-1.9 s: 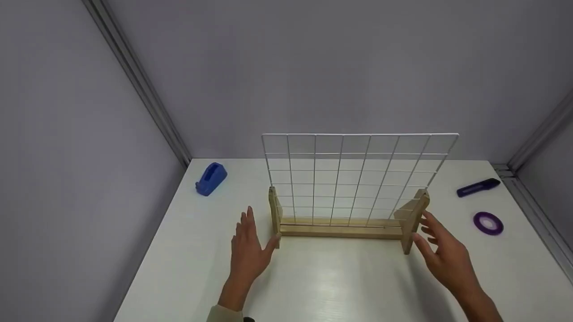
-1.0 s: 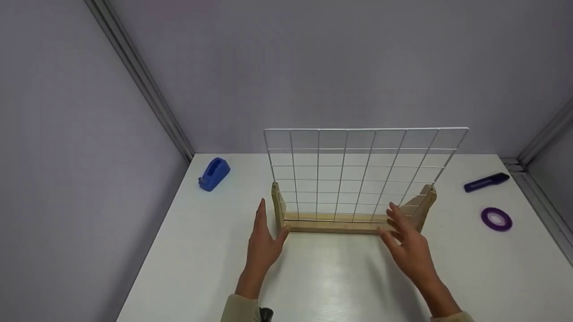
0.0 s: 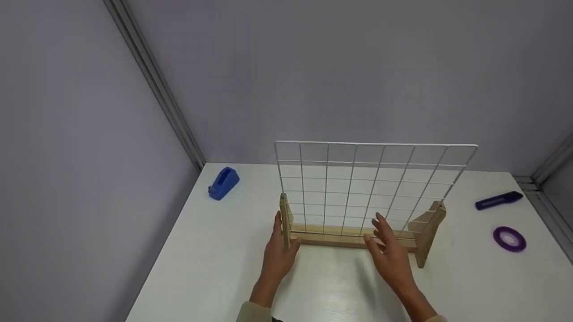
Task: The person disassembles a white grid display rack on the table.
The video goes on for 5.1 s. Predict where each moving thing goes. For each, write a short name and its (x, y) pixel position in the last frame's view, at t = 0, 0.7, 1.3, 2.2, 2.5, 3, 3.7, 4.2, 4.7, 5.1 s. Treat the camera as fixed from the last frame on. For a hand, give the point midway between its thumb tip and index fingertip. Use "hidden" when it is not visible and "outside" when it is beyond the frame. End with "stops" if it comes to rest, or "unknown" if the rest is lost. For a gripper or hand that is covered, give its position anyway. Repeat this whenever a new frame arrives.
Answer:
white wire grid panel: (362, 192) (362, 192) (362, 192) (364, 192) (363, 193) (363, 192) (365, 190) (362, 183) (363, 178) (366, 171)
right hand: (371, 222) (360, 214) (356, 209) (351, 203) (351, 203) (354, 202) (355, 200) (355, 195) (354, 190) (356, 186)

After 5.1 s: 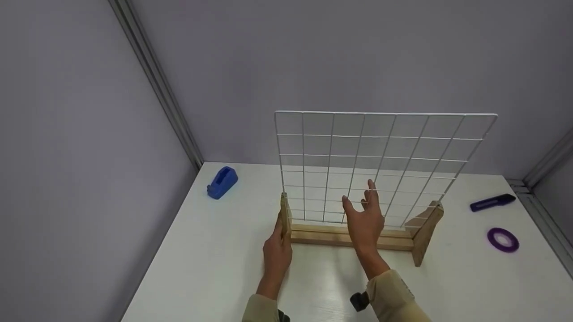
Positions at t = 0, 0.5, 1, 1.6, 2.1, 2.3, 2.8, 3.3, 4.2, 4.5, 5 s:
white wire grid panel: (368, 173) (367, 166) (370, 157) (373, 149) (373, 143) (374, 138) (377, 129) (389, 121) (387, 130) stops
left hand: (286, 221) (286, 219) (286, 220) (286, 219) (286, 220) (286, 220) (287, 221) (285, 220) (286, 201) (291, 195) (292, 206)
right hand: (357, 187) (357, 182) (358, 176) (358, 170) (358, 166) (360, 163) (360, 157) (366, 151) (385, 158) stops

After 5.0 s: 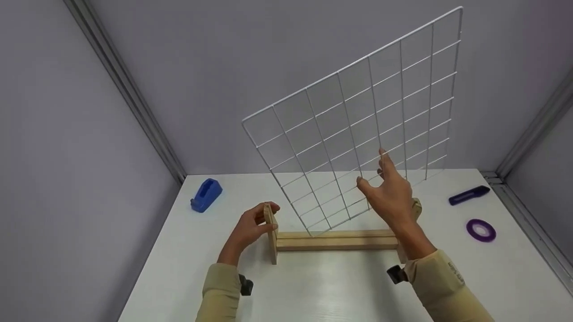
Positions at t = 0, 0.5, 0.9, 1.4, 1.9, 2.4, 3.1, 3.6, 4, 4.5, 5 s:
white wire grid panel: (364, 137) (367, 135) (380, 135) (379, 141) (369, 156) (365, 174) (366, 199) (366, 215) (367, 224) (368, 235) (368, 241)
wooden rack base: (337, 241) (335, 242) (333, 235) (331, 235) (329, 233) (322, 229) (316, 224) (310, 223) (309, 221) (305, 220) (300, 219)
left hand: (279, 215) (277, 219) (275, 219) (273, 221) (271, 224) (266, 227) (262, 228) (259, 231) (258, 232) (257, 234) (255, 236)
right hand: (369, 162) (370, 162) (378, 161) (384, 169) (390, 176) (389, 189) (388, 208) (388, 222) (390, 231) (389, 240) (390, 246)

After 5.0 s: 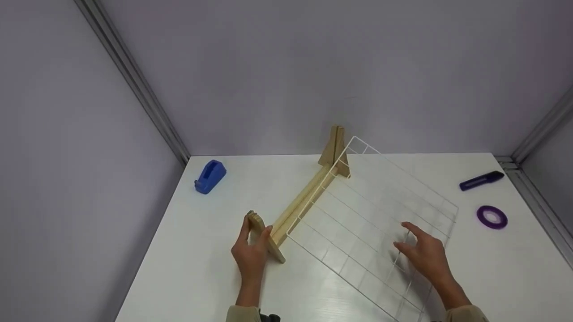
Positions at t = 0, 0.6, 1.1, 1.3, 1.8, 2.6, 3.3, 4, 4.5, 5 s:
white wire grid panel: (375, 225) (375, 231) (378, 237) (379, 238) stops
left hand: (260, 218) (259, 219) (260, 220) (260, 223) (263, 224) (263, 223) (264, 225) (273, 229) (272, 232) (274, 238)
right hand: (397, 231) (396, 235) (398, 238) (400, 239) (401, 242) (399, 243) (395, 243) (380, 247) stops

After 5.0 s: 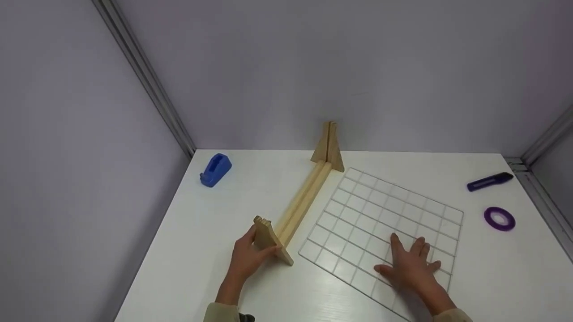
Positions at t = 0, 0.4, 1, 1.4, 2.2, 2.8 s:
white wire grid panel: (383, 239) (383, 236) (384, 230) (384, 229) (382, 225) (381, 223)
wooden rack base: (305, 200) (304, 202) (300, 204) (298, 206) (292, 206) (291, 207)
left hand: (275, 232) (275, 236) (273, 240) (275, 244) (279, 246) (281, 250)

